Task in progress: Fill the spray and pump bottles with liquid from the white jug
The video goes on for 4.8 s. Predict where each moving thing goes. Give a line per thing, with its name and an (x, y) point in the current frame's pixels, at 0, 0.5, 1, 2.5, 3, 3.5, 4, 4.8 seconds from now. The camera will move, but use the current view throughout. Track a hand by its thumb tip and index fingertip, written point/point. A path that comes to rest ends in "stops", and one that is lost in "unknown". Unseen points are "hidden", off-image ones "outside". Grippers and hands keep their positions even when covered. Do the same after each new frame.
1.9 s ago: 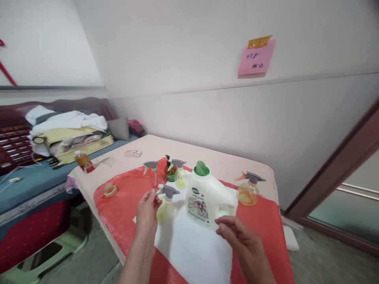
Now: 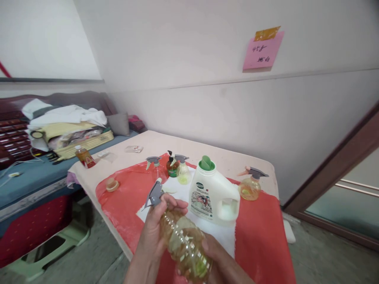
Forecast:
yellow ribbed spray bottle: (187, 246) (179, 237) (191, 223) (180, 225) stops
gray trigger spray head with tube: (156, 194) (153, 194) (129, 201) (106, 207) (106, 208) (108, 208) stops
white jug with green spout: (211, 195) (211, 195) (211, 195) hidden (252, 208) (249, 208) stops
left hand: (166, 200)/(171, 207) (167, 200)/(166, 207) (139, 192)/(144, 196) (111, 197)/(122, 198) (114, 197)/(124, 200) (116, 197)/(126, 199) stops
right hand: (203, 238)/(179, 232) (191, 245)/(186, 219) (196, 241)/(195, 213) unknown

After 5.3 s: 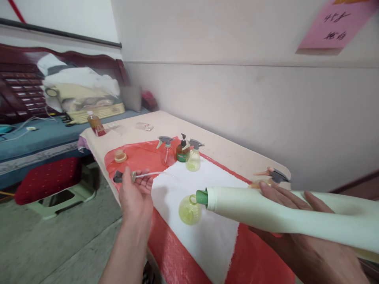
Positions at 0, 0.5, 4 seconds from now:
right hand: (256, 213)/(256, 191) (258, 213)/(255, 193) (267, 215)/(258, 196)

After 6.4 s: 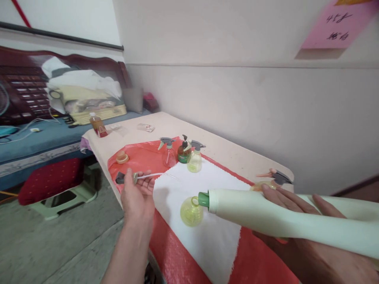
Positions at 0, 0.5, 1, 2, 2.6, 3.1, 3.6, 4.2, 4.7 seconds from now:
yellow ribbed spray bottle: (191, 211) (191, 211) (191, 211) (191, 211) (195, 210) (205, 211) (214, 235) (209, 227) (208, 231)
gray trigger spray head with tube: (122, 178) (122, 178) (122, 178) (122, 178) (155, 168) (178, 174) (181, 175) (175, 172) (172, 173)
white jug with green spout: hidden hidden (284, 211) (230, 184) stops
left hand: (131, 169)/(140, 174) (131, 169)/(140, 174) (131, 169)/(140, 174) (129, 169)/(138, 174) (168, 167)/(174, 174) (189, 177)/(199, 177) (187, 179)/(198, 191) (187, 180)/(197, 185) (183, 179)/(188, 187)

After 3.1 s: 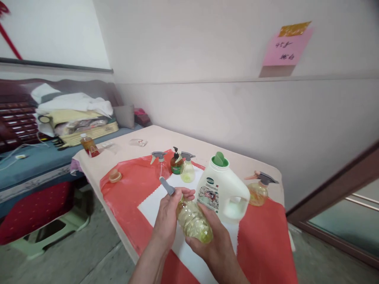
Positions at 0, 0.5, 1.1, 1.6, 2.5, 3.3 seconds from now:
yellow ribbed spray bottle: (194, 222) (201, 243) (196, 236) (195, 240) (185, 230) (188, 225)
gray trigger spray head with tube: (168, 188) (170, 189) (165, 187) (162, 188) (152, 187) (153, 188)
left hand: (178, 190)/(188, 189) (177, 192)/(187, 203) (176, 193)/(185, 196) (173, 192)/(177, 200) (163, 189)/(167, 196) (166, 190)/(168, 194)
right hand: (192, 234)/(198, 205) (205, 233)/(193, 226) (192, 244)/(194, 220) (203, 215)/(190, 218) (200, 214)/(182, 217) (204, 212)/(178, 225)

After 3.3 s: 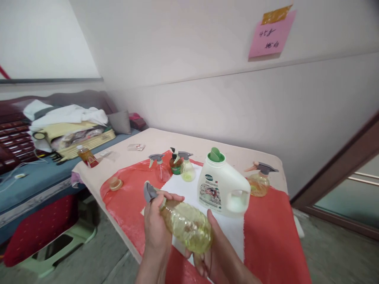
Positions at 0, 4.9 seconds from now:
yellow ribbed spray bottle: (188, 226) (282, 198)
gray trigger spray head with tube: (150, 192) (295, 180)
yellow ribbed spray bottle: (188, 170) (170, 234)
gray trigger spray head with tube: (185, 155) (155, 197)
left hand: (163, 193)/(166, 197) (166, 205)/(171, 216)

